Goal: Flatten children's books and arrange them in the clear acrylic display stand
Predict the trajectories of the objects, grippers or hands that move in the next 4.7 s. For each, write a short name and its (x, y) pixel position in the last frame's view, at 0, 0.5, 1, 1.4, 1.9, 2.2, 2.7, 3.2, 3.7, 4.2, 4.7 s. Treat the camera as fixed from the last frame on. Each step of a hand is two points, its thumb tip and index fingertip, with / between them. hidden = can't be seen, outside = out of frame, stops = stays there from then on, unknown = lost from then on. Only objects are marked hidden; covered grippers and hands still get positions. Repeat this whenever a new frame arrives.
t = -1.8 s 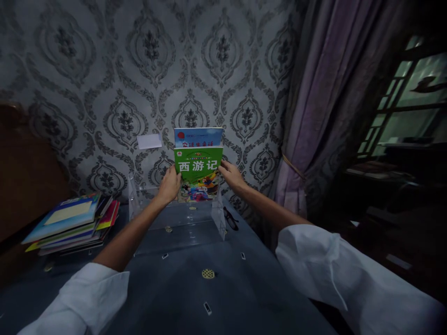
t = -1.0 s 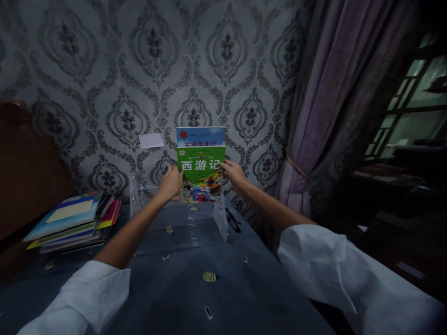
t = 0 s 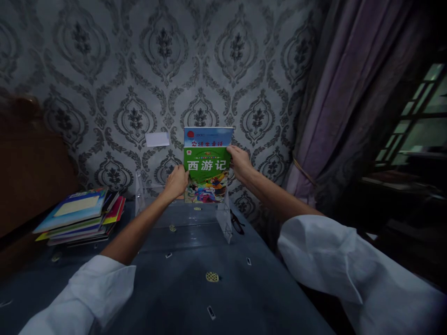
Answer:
blue book with cream text panel: (75, 207) (75, 207) (75, 207) (75, 207) (75, 207) (75, 207) (75, 207) (74, 209) (75, 209) (70, 216) (68, 232)
left hand: (187, 172)/(186, 171) (186, 174)/(187, 171) (187, 179)/(185, 177) (187, 178)/(186, 179) (187, 180)/(187, 181) (187, 182)/(186, 181) (153, 202)/(156, 195) (92, 218)/(90, 206) (79, 219)/(89, 210) (74, 232)/(85, 217) (73, 255)/(86, 237)
right hand: (225, 148)/(223, 146) (227, 147)/(222, 155) (231, 151)/(223, 156) (230, 159)/(225, 166) (227, 172)/(224, 171) (226, 181)/(223, 174) (217, 209)/(215, 198) (175, 272)/(167, 267) (173, 288)/(164, 287) stops

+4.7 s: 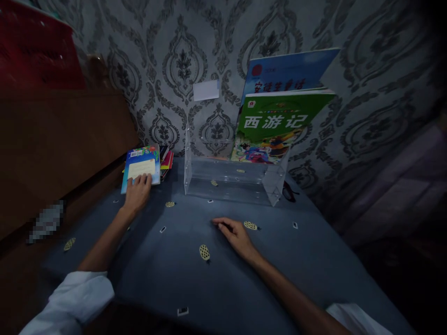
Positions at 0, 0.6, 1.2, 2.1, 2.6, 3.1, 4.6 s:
blue book with cream text panel: (142, 168) (154, 210) (153, 214) (172, 232) (191, 232) (194, 230) (181, 229)
left hand: (146, 185)/(152, 176) (168, 228)/(171, 216) (149, 200)/(147, 193) (173, 215)/(172, 203) (192, 214)/(191, 202) (187, 206)/(187, 201) (211, 225)/(208, 217)
right hand: (218, 224)/(210, 222) (217, 225)/(210, 222) (218, 224)/(209, 222) (217, 225)/(209, 223) (216, 228)/(206, 222) (216, 229)/(207, 224) (201, 254)/(194, 252)

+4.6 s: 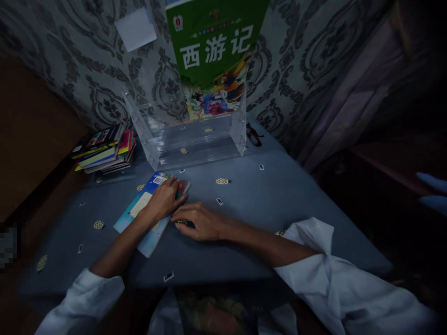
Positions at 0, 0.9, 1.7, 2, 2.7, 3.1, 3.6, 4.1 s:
right hand: (177, 225)/(169, 225) (196, 183)/(187, 175) (196, 183)/(187, 175) (195, 184)/(186, 177) (194, 185)/(186, 179) (196, 185)/(187, 178) (195, 185)/(186, 180) (192, 192)/(183, 190)

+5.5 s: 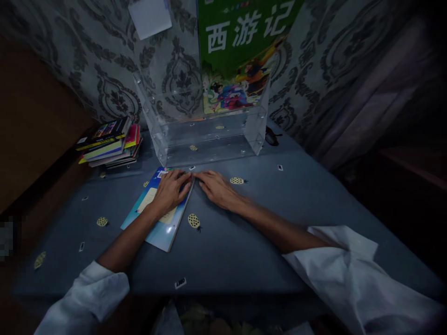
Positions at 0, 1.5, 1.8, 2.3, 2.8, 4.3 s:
left hand: (189, 183)/(191, 175) (186, 183)/(194, 171) (185, 183)/(196, 171) (189, 182)/(196, 170) (189, 181)/(196, 170) (188, 196)/(196, 190)
right hand: (200, 184)/(190, 177) (200, 176)/(191, 167) (200, 176)/(191, 167) (200, 176)/(191, 166) (200, 177)/(190, 167) (198, 190)/(186, 180)

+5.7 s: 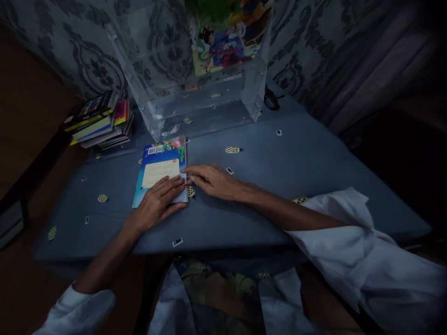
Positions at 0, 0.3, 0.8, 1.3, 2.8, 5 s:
left hand: (184, 204)/(190, 184) (184, 204)/(190, 189) (180, 200)/(189, 191) (181, 201)/(188, 193) (178, 189)/(188, 177) (152, 153)/(154, 150)
right hand: (191, 177)/(176, 173) (191, 186)/(174, 183) (190, 186)/(174, 184) (189, 189)/(173, 187) (187, 210)/(182, 207) (189, 215)/(185, 215)

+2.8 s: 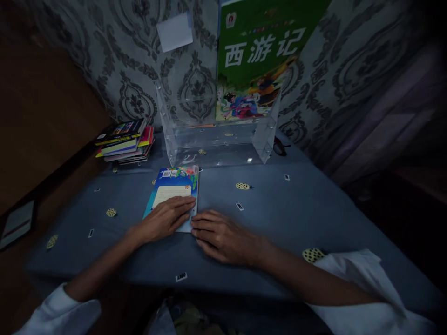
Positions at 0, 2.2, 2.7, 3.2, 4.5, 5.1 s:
blue book with cream text panel: (172, 196) (174, 200) (173, 200) (176, 200) (181, 209) (181, 208)
left hand: (188, 216)/(198, 206) (166, 176)/(168, 172) (180, 178)/(184, 173) (196, 175)/(202, 171) (162, 182)/(165, 182) (162, 184)/(166, 179)
right hand: (196, 241)/(190, 236) (197, 247)/(192, 246) (196, 247)/(193, 247) (193, 249)/(196, 246) (223, 199)/(210, 198) (225, 198)/(210, 193)

